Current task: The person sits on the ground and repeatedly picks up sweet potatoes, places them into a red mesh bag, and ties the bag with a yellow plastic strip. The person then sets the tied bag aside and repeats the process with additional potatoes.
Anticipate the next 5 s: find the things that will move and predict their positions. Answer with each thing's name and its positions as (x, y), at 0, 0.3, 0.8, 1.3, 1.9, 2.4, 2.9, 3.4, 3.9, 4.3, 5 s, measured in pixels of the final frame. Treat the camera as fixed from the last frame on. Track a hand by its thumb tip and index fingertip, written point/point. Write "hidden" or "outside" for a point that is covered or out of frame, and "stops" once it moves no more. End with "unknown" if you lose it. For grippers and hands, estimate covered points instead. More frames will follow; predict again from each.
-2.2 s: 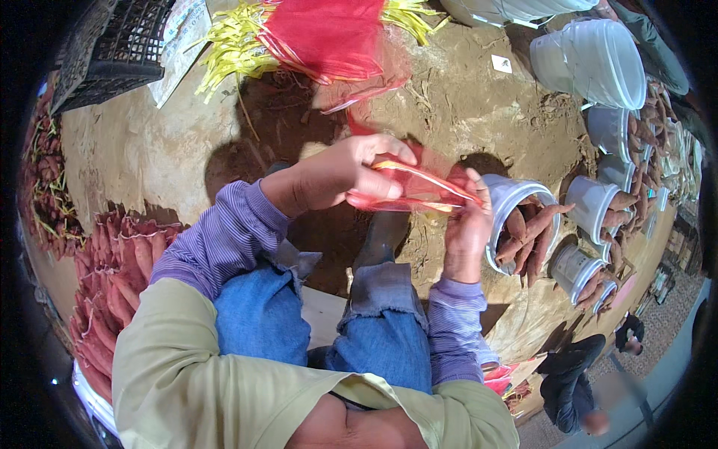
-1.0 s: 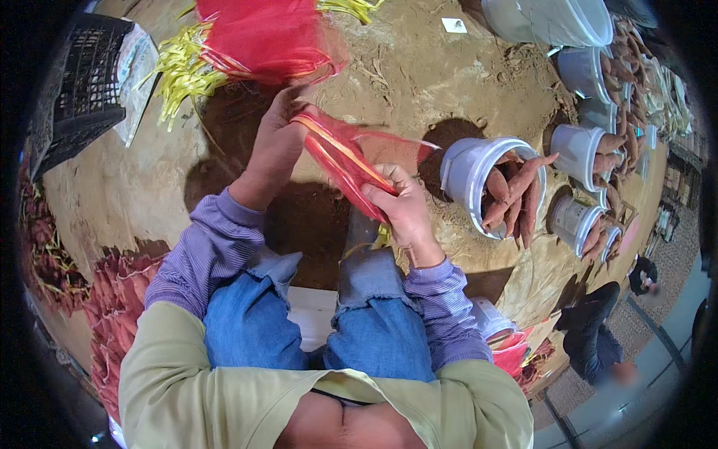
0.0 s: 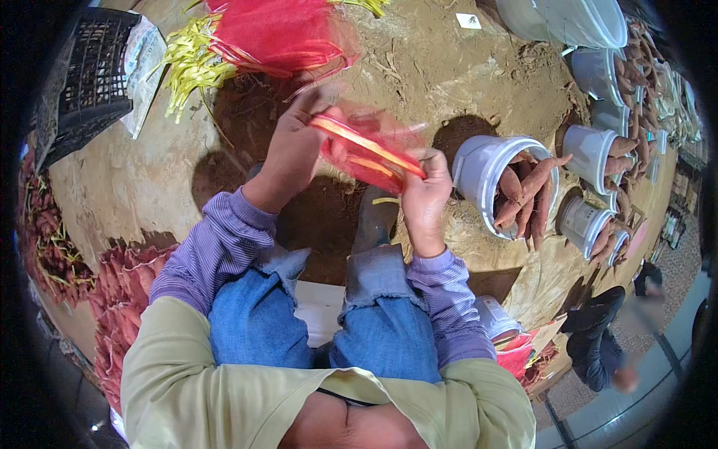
red mesh bag with yellow drawstring: (370, 146) (391, 144) (371, 146) (362, 143) (376, 154) (376, 152) (393, 141) (359, 126) (355, 132) (361, 131) (372, 125)
long tapered sweet potato: (510, 184) (510, 184) (510, 184) (510, 184) (510, 184) (551, 199) (424, 221) (392, 167) (372, 170) (372, 175) (373, 180)
left hand: (336, 129)/(339, 89) (345, 158)/(371, 121) (338, 136)/(351, 115) (327, 131)/(336, 113) (346, 139)/(355, 125) (349, 136)/(356, 125) (372, 131)/(377, 119) (370, 152)/(378, 125) (375, 166)/(390, 138) (344, 130)/(347, 114) (352, 136)/(352, 116)
right hand: (411, 156)/(413, 153) (440, 145)/(439, 146) (510, 199)/(538, 194) (506, 204)/(519, 196) (535, 189)/(527, 185) (573, 216)/(582, 205) (415, 159)/(388, 160) (396, 126)/(377, 120) (347, 154)/(359, 104) (360, 159)/(367, 125) (366, 165)/(382, 121)

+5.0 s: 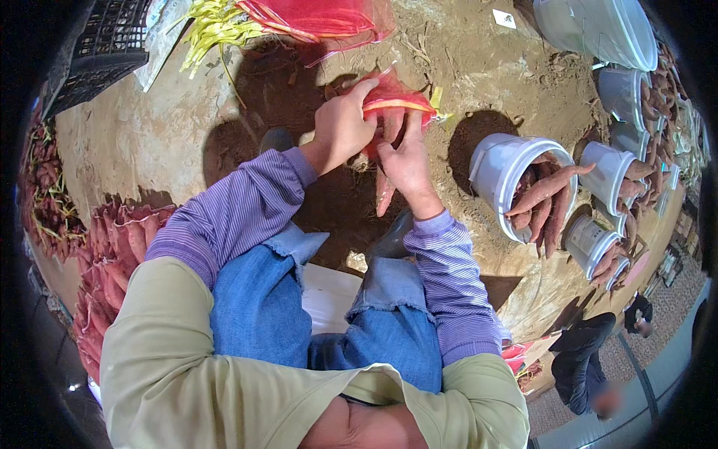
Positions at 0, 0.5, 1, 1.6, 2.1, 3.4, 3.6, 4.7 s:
red mesh bag with yellow drawstring: (395, 101) (375, 100) (389, 108) (366, 83) (401, 93) (403, 98) (400, 108) (397, 121)
long tapered sweet potato: (388, 157) (387, 164) (394, 164) (396, 171) (403, 153) (407, 128) (419, 105) (425, 106)
left hand: (373, 108)/(374, 88) (358, 71)/(362, 58) (377, 144)/(399, 115) (348, 75)/(343, 67) (377, 87)/(388, 73) (371, 125)/(368, 115) (371, 128)/(366, 113) (360, 110)/(361, 110)
right hand: (384, 140)/(406, 98) (381, 152)/(386, 104) (384, 117)/(397, 88) (388, 175)/(402, 130) (394, 147)/(403, 103) (422, 102)/(421, 88) (409, 97)/(427, 85) (410, 142)/(430, 125)

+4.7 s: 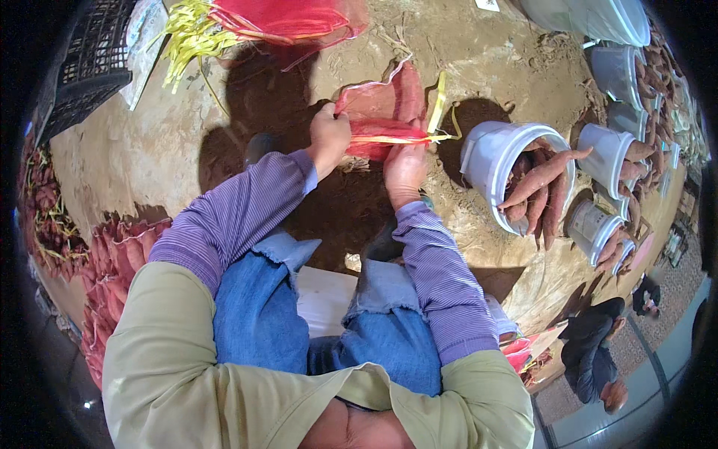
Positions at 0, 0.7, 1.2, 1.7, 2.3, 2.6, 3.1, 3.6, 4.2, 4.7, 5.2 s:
red mesh bag with yellow drawstring: (379, 117) (375, 118) (391, 128) (391, 128) (391, 128) (382, 115) (376, 114) (383, 116) (384, 121) (384, 103) (384, 103)
long tapered sweet potato: (408, 99) (389, 93) (394, 92) (394, 92) (394, 92) (395, 94) (394, 98) (402, 96) stops
long slender sweet potato: (538, 177) (544, 166) (480, 164) (410, 154) (408, 195) (431, 213) (379, 134) (379, 104) (381, 101) (377, 88) (377, 88)
curved sweet potato: (554, 205) (554, 205) (554, 205) (554, 205) (554, 205) (554, 205) (554, 205) (554, 205) (565, 184) (468, 191) (379, 130)
left hand: (341, 109)/(342, 109) (360, 148)/(361, 123) (393, 110)/(390, 89) (377, 86)/(382, 90) (398, 128)/(403, 125) (387, 143)/(375, 111) (371, 151)/(380, 136) (379, 177)/(385, 159) (368, 158)/(373, 138) (432, 179)/(448, 127) (326, 88)/(332, 110)
right hand: (395, 137)/(414, 118) (526, 173)/(564, 164) (509, 204)/(473, 213) (467, 215)/(453, 239) (440, 231)/(477, 199) (438, 239)/(439, 218) (382, 180)/(391, 154) (377, 143)/(394, 120) (560, 203)/(569, 202) (489, 233)/(474, 238) (392, 181)/(405, 155)

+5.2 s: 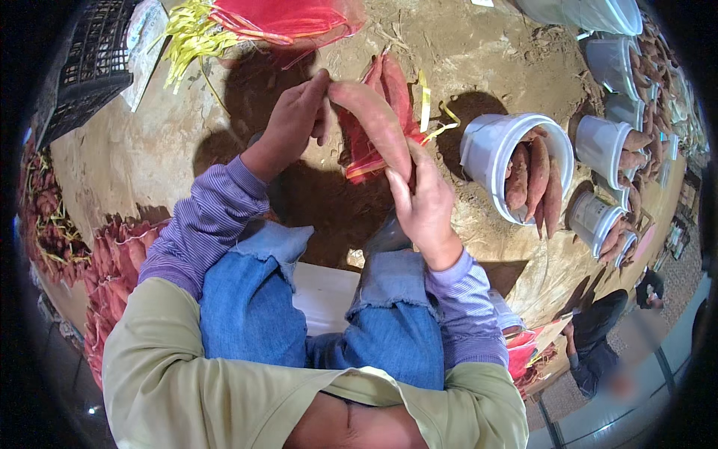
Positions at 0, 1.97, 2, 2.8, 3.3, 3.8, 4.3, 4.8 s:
red mesh bag with yellow drawstring: (376, 121) (380, 119) (380, 120) (372, 116) (382, 107) (386, 115) (377, 106) (372, 110)
long tapered sweet potato: (396, 90) (408, 100) (408, 102) (385, 93) hidden hidden hidden hidden
long slender sweet potato: (375, 79) (382, 102) (383, 104) (369, 97) hidden hidden hidden hidden
curved sweet potato: (378, 119) (358, 113) (357, 113) (348, 113) (356, 106) (363, 107) hidden hidden
slim reddish sweet potato: (537, 174) (543, 169) (545, 171) (390, 145) (393, 111) hidden hidden hidden
pointed reddish sweet potato: (552, 196) (552, 196) (552, 196) (552, 196) (552, 196) (556, 190) (431, 208) (380, 129)
left hand: (326, 82)/(332, 104) (380, 176)/(377, 155) (379, 174)/(376, 153) (396, 180)/(408, 164) (391, 174)/(401, 152) (389, 171)/(398, 150) (395, 168)/(403, 150) (396, 179)/(403, 159)
right hand: (393, 171)/(405, 146) (541, 187)/(552, 185) (545, 188)/(550, 186) (408, 177)/(398, 170) (397, 160)/(408, 143) (558, 209)/(567, 207) (465, 224)/(447, 232) (364, 125)/(379, 106)

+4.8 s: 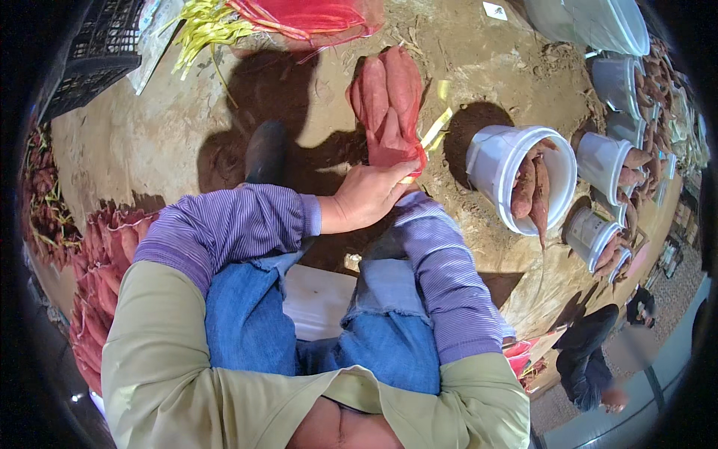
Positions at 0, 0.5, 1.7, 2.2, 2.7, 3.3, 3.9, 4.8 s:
large thick sweet potato: (523, 189) (530, 190) (441, 172) (333, 145) (333, 130) (377, 125) (428, 217) (367, 96)
left hand: (407, 182)/(415, 163) (397, 171)/(406, 154) (412, 133)/(421, 85) (297, 65)/(284, 95) (273, 50)/(282, 57) (291, 67)/(289, 38) (390, 179)/(388, 170) (413, 263)/(421, 253)
right hand: (375, 128)/(391, 110) (534, 209)/(547, 204) (432, 234)/(477, 183) (343, 198)/(356, 142) (334, 175)/(348, 138) (384, 169)/(410, 135) (449, 242)/(438, 254) (367, 124)/(388, 135)

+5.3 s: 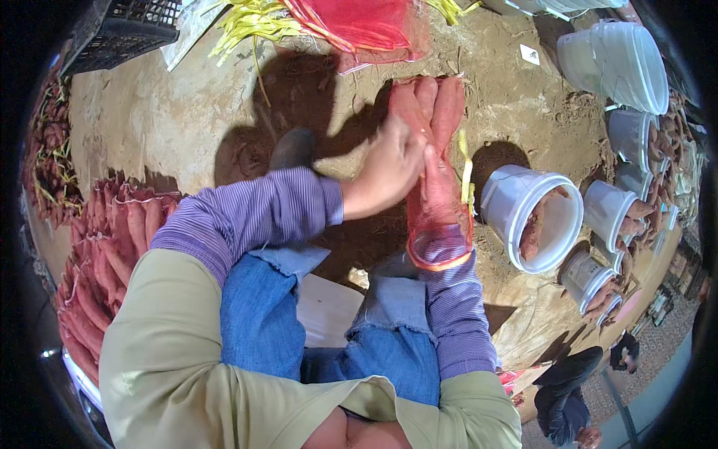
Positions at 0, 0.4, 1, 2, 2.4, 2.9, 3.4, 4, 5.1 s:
red mesh bag with yellow drawstring: (433, 163) (424, 154) (430, 153) (412, 126) (410, 126) (415, 119) (417, 113) (415, 113) (409, 111)
large thick sweet potato: (408, 116) (407, 116) (421, 113) (389, 96) (382, 96) (389, 101) (387, 98) (386, 98) (380, 94)
long straight sweet potato: (531, 235) (531, 235) (531, 235) (531, 235) (531, 235) (531, 235) (541, 246) (414, 140) (402, 86)
left hand: (414, 146)/(400, 136) (395, 79)/(404, 88) (385, 62)/(392, 65) (396, 90)/(363, 73) (400, 100)/(371, 67) (421, 195)/(426, 189) (427, 175)/(431, 165) (433, 211)/(449, 194) (439, 214)/(446, 196)
right hand: (426, 145)/(410, 143) (457, 160)/(424, 155) (440, 156)/(423, 163) (391, 138)/(408, 120) (434, 159)/(435, 149) (481, 224)/(489, 222) (552, 284)/(544, 264) (444, 183)/(427, 174) (407, 124)/(415, 120)

